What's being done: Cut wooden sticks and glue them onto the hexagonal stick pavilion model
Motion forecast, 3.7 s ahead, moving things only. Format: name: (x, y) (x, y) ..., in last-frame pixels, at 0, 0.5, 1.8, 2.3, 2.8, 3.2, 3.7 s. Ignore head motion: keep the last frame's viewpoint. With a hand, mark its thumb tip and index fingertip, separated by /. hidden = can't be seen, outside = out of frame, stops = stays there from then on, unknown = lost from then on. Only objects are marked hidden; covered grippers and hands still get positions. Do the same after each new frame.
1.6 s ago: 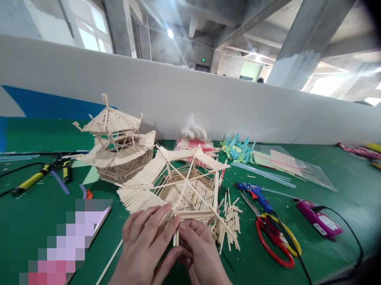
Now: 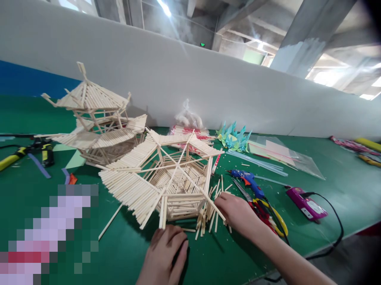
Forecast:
short wooden stick: hidden (217, 240) (185, 238) (179, 232) (170, 215) (168, 213) (167, 213)
left hand: (185, 244)/(190, 240) (190, 248)/(195, 250) unknown
right hand: (221, 207)/(218, 212) (218, 223)/(215, 227) (186, 245)/(187, 250) (180, 228)/(183, 237) (172, 211)/(175, 226) (168, 210)/(171, 224) (168, 210)/(172, 224)

